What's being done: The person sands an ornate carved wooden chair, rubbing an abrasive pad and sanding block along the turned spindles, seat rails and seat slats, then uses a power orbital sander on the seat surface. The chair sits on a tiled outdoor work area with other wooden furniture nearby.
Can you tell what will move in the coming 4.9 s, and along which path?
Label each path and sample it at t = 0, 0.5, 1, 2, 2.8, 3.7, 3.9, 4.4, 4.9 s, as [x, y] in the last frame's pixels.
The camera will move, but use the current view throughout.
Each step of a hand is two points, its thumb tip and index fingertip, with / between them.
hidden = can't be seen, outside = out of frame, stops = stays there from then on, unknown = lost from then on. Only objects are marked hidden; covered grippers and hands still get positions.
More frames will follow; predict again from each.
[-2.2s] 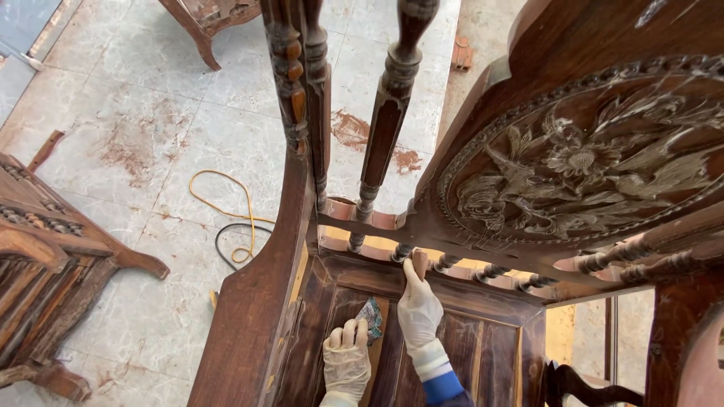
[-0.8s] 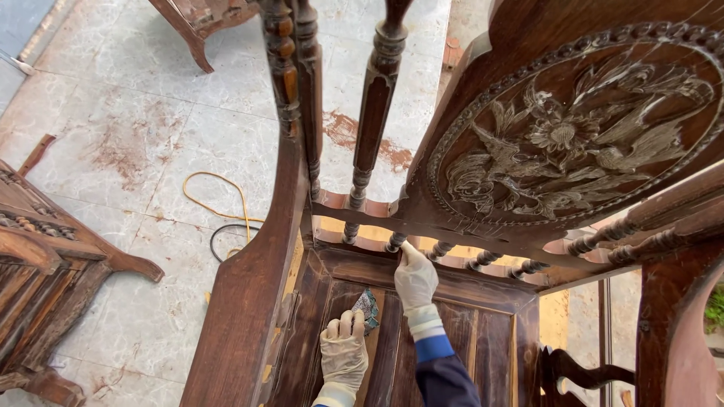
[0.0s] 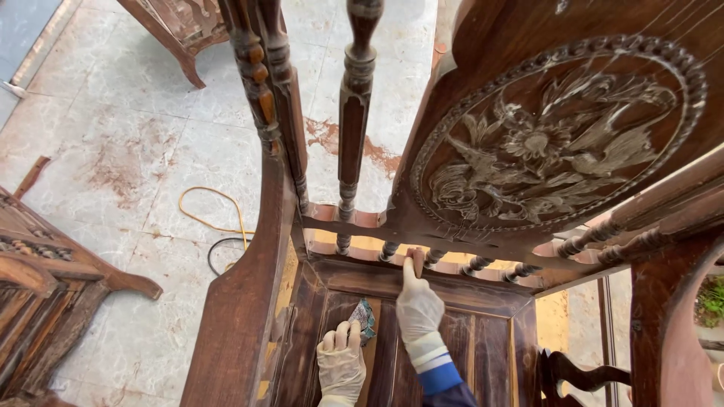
brown sanding block: [416, 262] [412, 255] [408, 253] [394, 271] [350, 270] [361, 251] [362, 252] [364, 252] [364, 244]
right hand: [409, 277]/[407, 255] [403, 275]/[411, 268] [404, 273]/[408, 264] [399, 264]/[394, 248] [354, 265]/[355, 246] [352, 265]/[350, 246] [360, 251]/[353, 232] [358, 262]/[354, 248] [362, 261]/[357, 239]

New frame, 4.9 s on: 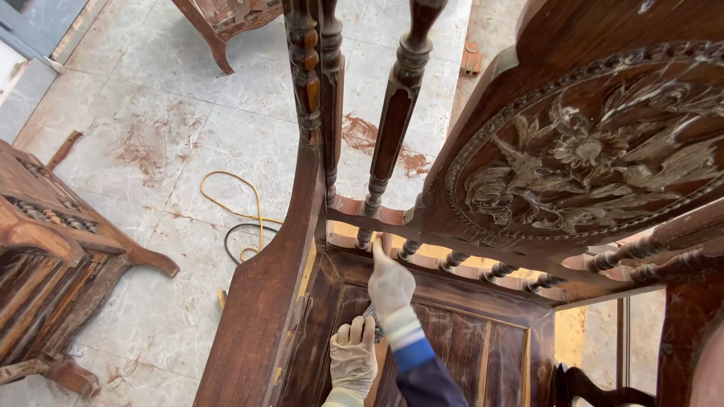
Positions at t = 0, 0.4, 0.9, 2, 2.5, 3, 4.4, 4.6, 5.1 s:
brown sanding block: [386, 244] [397, 252] [397, 247] [421, 270] [506, 342] [501, 344] stops
crumpled teal sandpaper bundle: [372, 322] [373, 322] [373, 322] [380, 320] [388, 281] [387, 274] [375, 313] [365, 317] [365, 306]
left hand: [372, 341]/[369, 318] [372, 340]/[370, 317] [370, 341]/[370, 319] [371, 342]/[371, 321] [395, 299]/[385, 290] [408, 286]/[384, 268] [379, 345]/[373, 341] [364, 343]/[362, 346] [349, 353]/[349, 352]
right hand: [383, 261]/[378, 239] [387, 272]/[392, 251] [385, 257]/[390, 238] [413, 281]/[413, 262] [492, 352]/[500, 333] [486, 356]/[493, 336] stops

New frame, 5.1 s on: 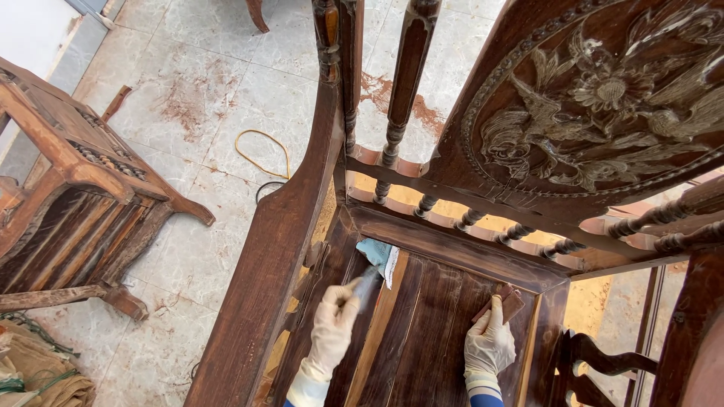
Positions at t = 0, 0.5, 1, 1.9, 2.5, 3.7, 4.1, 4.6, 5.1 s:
folded gray-blue abrasive pad: [364, 285] [370, 325] [411, 205] [412, 211] [409, 204] [412, 218] [411, 213] [411, 207] [405, 235]
left hand: [353, 296]/[354, 296] [369, 342]/[365, 334] [412, 207]/[398, 196] [420, 214]/[419, 217] [414, 207]/[411, 205] [414, 218]/[413, 209] [414, 214]/[413, 206] [417, 207]/[409, 207] [407, 239]/[409, 229]

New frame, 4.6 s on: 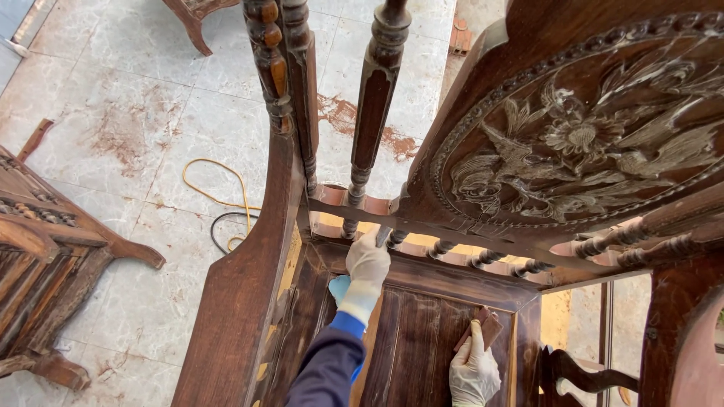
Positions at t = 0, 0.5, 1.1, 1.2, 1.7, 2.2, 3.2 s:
brown sanding block: [484, 328] [486, 327] [486, 327] [485, 330] [383, 255] [376, 228] [316, 249]
crumpled teal sandpaper bundle: [338, 288] [338, 288] [338, 288] [338, 288] [354, 331] [348, 324] [346, 328]
folded gray-blue abrasive pad: [382, 236] [379, 267] [383, 247] [380, 259] hidden hidden hidden
left hand: [388, 236]/[380, 236] [381, 271]/[383, 260] [383, 252]/[381, 246] [379, 260]/[379, 258] [342, 339]/[346, 312] [351, 338]/[346, 311] [343, 341]/[348, 311]
right hand: [471, 339]/[476, 321] [472, 337]/[477, 318] [471, 340]/[478, 319] [472, 339]/[477, 320] [383, 280]/[379, 247] [369, 251]/[368, 222] [336, 269]/[311, 241]

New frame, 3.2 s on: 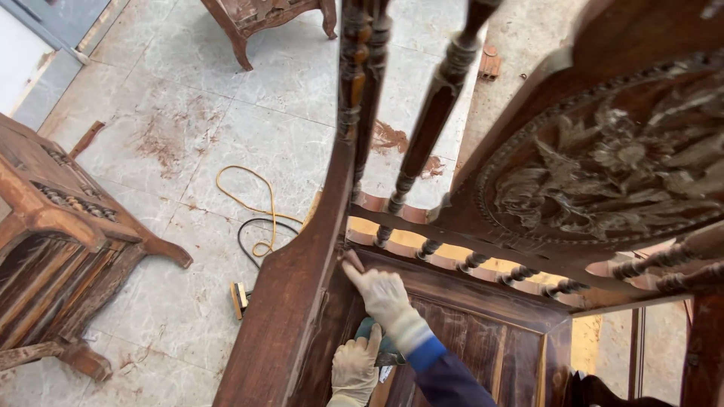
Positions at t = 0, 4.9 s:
brown sanding block: [352, 262] [592, 263]
right hand: [370, 282]/[348, 254] [603, 270]/[590, 254]

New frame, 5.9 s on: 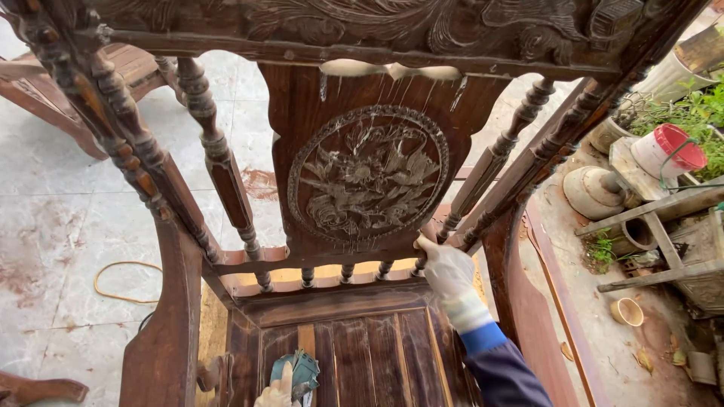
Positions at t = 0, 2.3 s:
left hand: [289, 400]/[289, 361] [293, 379]/[291, 357]

